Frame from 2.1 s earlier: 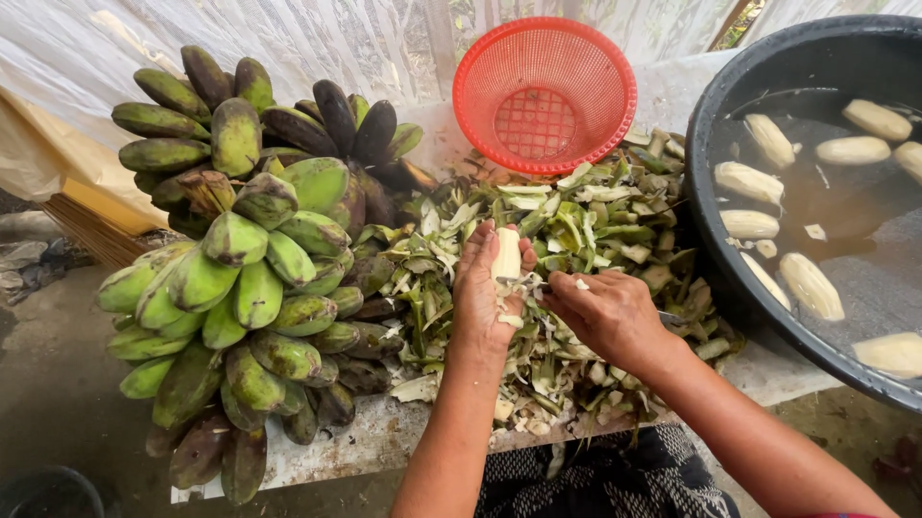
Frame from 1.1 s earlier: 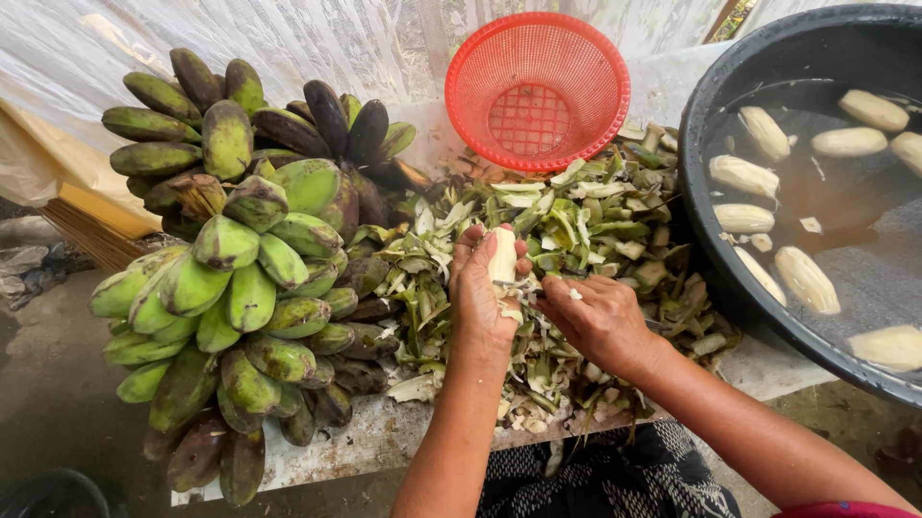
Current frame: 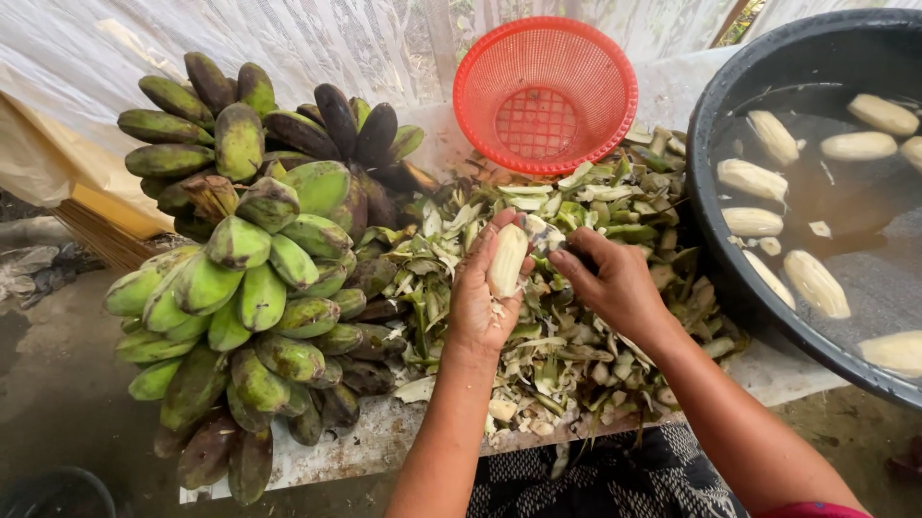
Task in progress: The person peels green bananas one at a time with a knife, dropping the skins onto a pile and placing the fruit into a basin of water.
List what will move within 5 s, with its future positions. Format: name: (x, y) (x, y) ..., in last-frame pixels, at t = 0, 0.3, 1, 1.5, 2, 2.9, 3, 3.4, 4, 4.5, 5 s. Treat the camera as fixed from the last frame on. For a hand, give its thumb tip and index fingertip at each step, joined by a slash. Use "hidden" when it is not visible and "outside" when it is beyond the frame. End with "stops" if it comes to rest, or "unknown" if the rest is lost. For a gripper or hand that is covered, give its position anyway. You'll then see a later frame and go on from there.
peeled banana: (507, 260) (512, 261) (511, 258) (510, 260) (513, 267) (514, 264) (512, 265) (510, 270) (508, 266) (514, 272) (520, 276)
small knife with dark handle: (558, 242) (552, 266) (557, 246) (548, 272) (565, 257) (553, 260) (547, 270) (561, 245) (559, 253) (545, 303) (548, 302)
left hand: (489, 234)/(506, 212) (498, 236)/(511, 216) (487, 230)/(516, 212) (486, 232)/(515, 213) (498, 235)/(519, 222) (502, 239)/(516, 220) (500, 241)/(513, 221) (501, 249)/(500, 208) (490, 246)/(505, 224) (493, 257)/(500, 240) (499, 263)/(504, 244)
right hand: (554, 256)/(571, 261) (545, 281)/(558, 275) (550, 258)/(564, 259) (540, 286)/(550, 278) (554, 270)/(568, 258) (551, 275)/(562, 263) (544, 287)/(557, 276) (561, 261)/(572, 256) (570, 279)/(557, 240) (528, 326)/(542, 237) (529, 332)/(540, 232)

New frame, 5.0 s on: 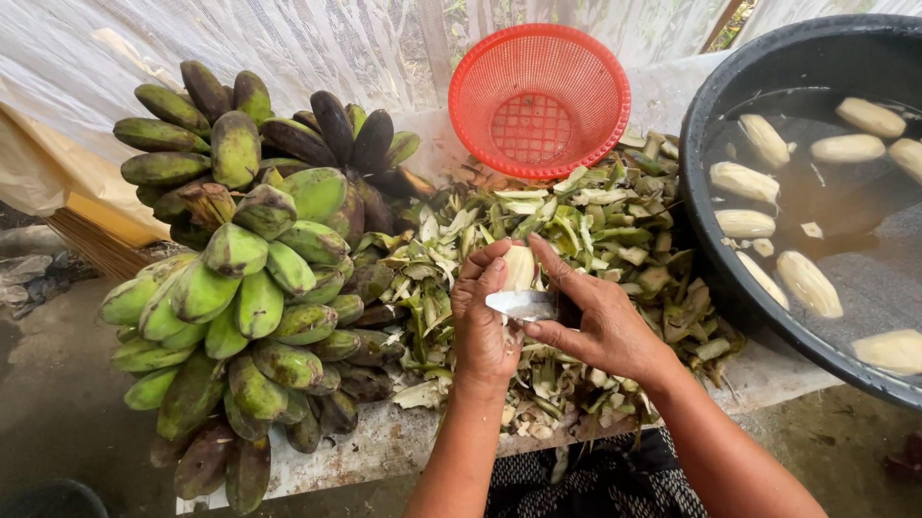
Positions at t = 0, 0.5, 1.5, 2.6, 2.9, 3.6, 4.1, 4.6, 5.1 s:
small knife with dark handle: (545, 305) (553, 285) (558, 273) (539, 305) (566, 262) (533, 324) (546, 280) (545, 283) (538, 311)
left hand: (496, 266)/(500, 248) (504, 275)/(508, 258) (490, 271)/(496, 258) (482, 267)/(502, 249) (485, 268)/(507, 244) (467, 264)/(501, 234) (481, 271)/(502, 240) stops
right hand: (526, 335)/(535, 235) (535, 310)/(532, 248) (569, 302)/(563, 289) (529, 324)/(530, 254) (566, 269)/(554, 234) (521, 349)/(515, 273) (545, 295)/(538, 245) (547, 304)/(540, 256) (542, 332)/(523, 279)

